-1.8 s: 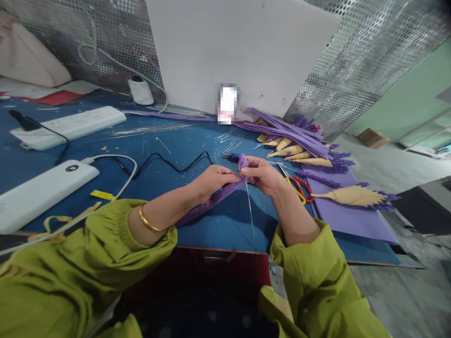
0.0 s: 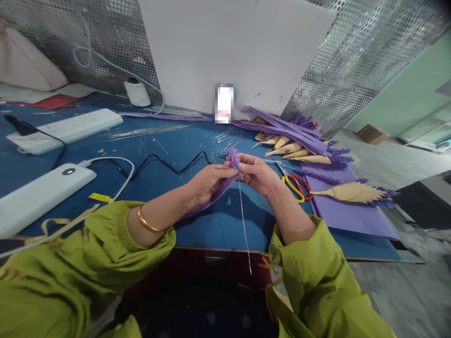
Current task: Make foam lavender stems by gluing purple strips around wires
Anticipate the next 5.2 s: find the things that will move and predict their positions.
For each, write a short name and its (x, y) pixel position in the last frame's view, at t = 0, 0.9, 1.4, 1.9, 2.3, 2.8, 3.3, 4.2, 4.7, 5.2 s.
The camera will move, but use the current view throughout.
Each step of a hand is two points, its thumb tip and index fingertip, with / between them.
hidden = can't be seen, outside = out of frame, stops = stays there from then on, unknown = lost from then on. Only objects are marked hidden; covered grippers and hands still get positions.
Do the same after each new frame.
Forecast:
wire stem wrapped with purple foam strip: (235, 170) (242, 175) (239, 174) (237, 173) (235, 172) (237, 170) (235, 170) (225, 156) stops
right hand: (237, 166)/(230, 160) (238, 173)/(240, 170) (231, 173)/(237, 168) (229, 168)/(239, 168) (231, 163)/(234, 166) (235, 162)/(233, 161) (232, 164)/(232, 164) (228, 169)/(228, 173) stops

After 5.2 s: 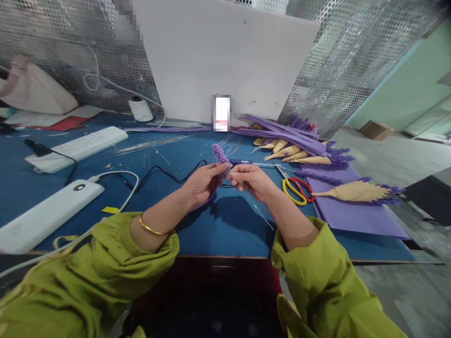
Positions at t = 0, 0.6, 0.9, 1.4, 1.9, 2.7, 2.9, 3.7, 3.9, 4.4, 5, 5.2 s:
wire stem wrapped with purple foam strip: (225, 164) (224, 165) (232, 170) (237, 170) (239, 169) (239, 170) (239, 170) (240, 168) (239, 169) (237, 170) (224, 166) (223, 166)
left hand: (230, 165)/(230, 166) (229, 167)/(228, 168) (239, 174)/(237, 179) (234, 167)/(234, 176) (227, 161)/(218, 175) (205, 143)/(201, 165) (189, 132)/(186, 150) (190, 130)/(172, 110) (218, 151)/(220, 153) (237, 172)/(236, 179) (229, 161)/(227, 167) (230, 164)/(228, 170)
right hand: (229, 174)/(229, 178) (227, 172)/(230, 177) (232, 168)/(231, 168) (236, 163)/(239, 165) (238, 162)/(239, 164) (238, 162)/(239, 164) (238, 162)/(239, 163) (239, 162)/(240, 163) (239, 162)/(239, 163) (238, 163)/(239, 165) (227, 173)/(230, 178) (228, 172)/(231, 178)

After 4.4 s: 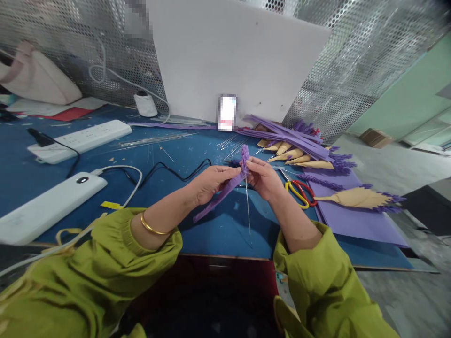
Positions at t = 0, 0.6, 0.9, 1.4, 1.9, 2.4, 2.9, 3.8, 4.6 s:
wire stem wrapped with purple foam strip: (243, 170) (230, 165) (229, 165) (226, 166) (217, 163) (207, 158) stops
blue hot glue gun: (236, 163) (236, 163) (236, 163) (246, 167) (261, 154) (242, 161) (237, 164) stops
left hand: (243, 172)/(242, 179) (236, 161)/(233, 166) (236, 164)/(233, 170) (233, 165)/(231, 167) (224, 156)/(221, 159) (216, 149)/(212, 152) stops
right hand: (245, 163)/(245, 165) (233, 173)/(235, 178) (235, 172)/(236, 178) (247, 169)/(254, 178) (257, 152)/(253, 155) (239, 167)/(238, 171) (233, 173)/(235, 172) stops

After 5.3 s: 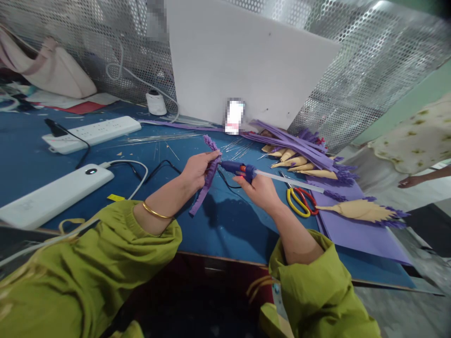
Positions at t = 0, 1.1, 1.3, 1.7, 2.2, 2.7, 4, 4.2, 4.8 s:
wire stem wrapped with purple foam strip: (214, 161) (212, 162) (212, 162) (209, 158) (215, 158) (233, 172) (251, 182) (248, 183) (244, 181)
blue hot glue gun: (240, 169) (238, 173) (239, 173) (253, 163) (256, 167) (249, 166) (253, 165) stops
left hand: (222, 152)/(220, 153) (220, 151)/(217, 154) (219, 152)/(216, 153) (212, 148)/(210, 152) (222, 150)/(218, 153) (242, 168)/(240, 170) (249, 191)/(250, 192) (249, 193)/(249, 193) (250, 190)/(250, 190)
right hand: (234, 177)/(236, 174) (231, 180)/(235, 179) (232, 180)/(235, 178) (252, 164)/(247, 174) (256, 164)/(255, 170) (252, 165)/(248, 163) (249, 178)/(246, 176) (244, 182)/(244, 179) (238, 178)/(245, 178)

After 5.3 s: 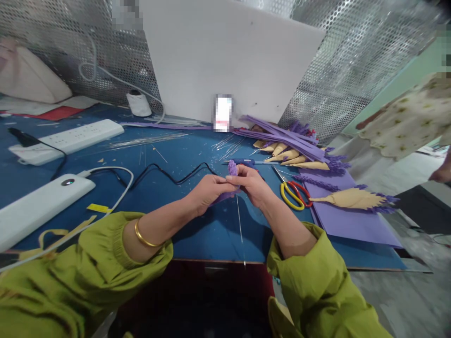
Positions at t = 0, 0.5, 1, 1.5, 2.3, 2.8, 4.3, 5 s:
wire stem wrapped with purple foam strip: (233, 181) (236, 176) (242, 177) (238, 180) (235, 178) (234, 178) (237, 179) (232, 176)
right hand: (225, 178)/(237, 178) (238, 176)/(233, 170) (241, 174)/(238, 171) (233, 182)/(238, 178) (226, 179)/(235, 177) (225, 178)/(235, 177) (231, 182)/(238, 179) (226, 180)/(236, 178)

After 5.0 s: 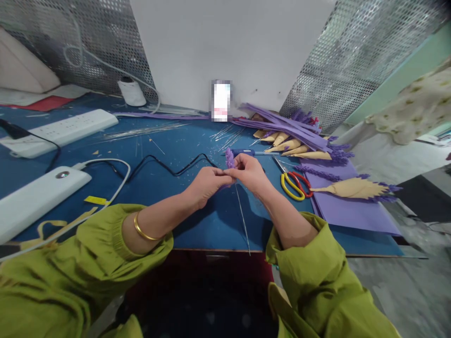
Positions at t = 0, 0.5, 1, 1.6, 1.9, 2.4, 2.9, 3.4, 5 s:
wire stem wrapped with purple foam strip: (231, 167) (233, 168) (235, 167) (231, 167) (233, 165) (233, 166) (218, 146) (213, 148) (209, 158)
left hand: (236, 180)/(234, 183) (237, 179)/(233, 181) (238, 178)/(237, 180) (236, 179)/(231, 182) (238, 179)/(235, 179) (237, 179)/(231, 182) (227, 156)/(222, 153) (226, 155)/(221, 157) (223, 151)/(217, 156)
right hand: (224, 171)/(235, 169) (230, 166)/(226, 164) (231, 164)/(229, 163) (227, 166)/(227, 165) (229, 163)/(228, 163) (228, 164)/(228, 165) (233, 153)/(230, 163) (224, 167)/(227, 172) (249, 151)/(251, 155)

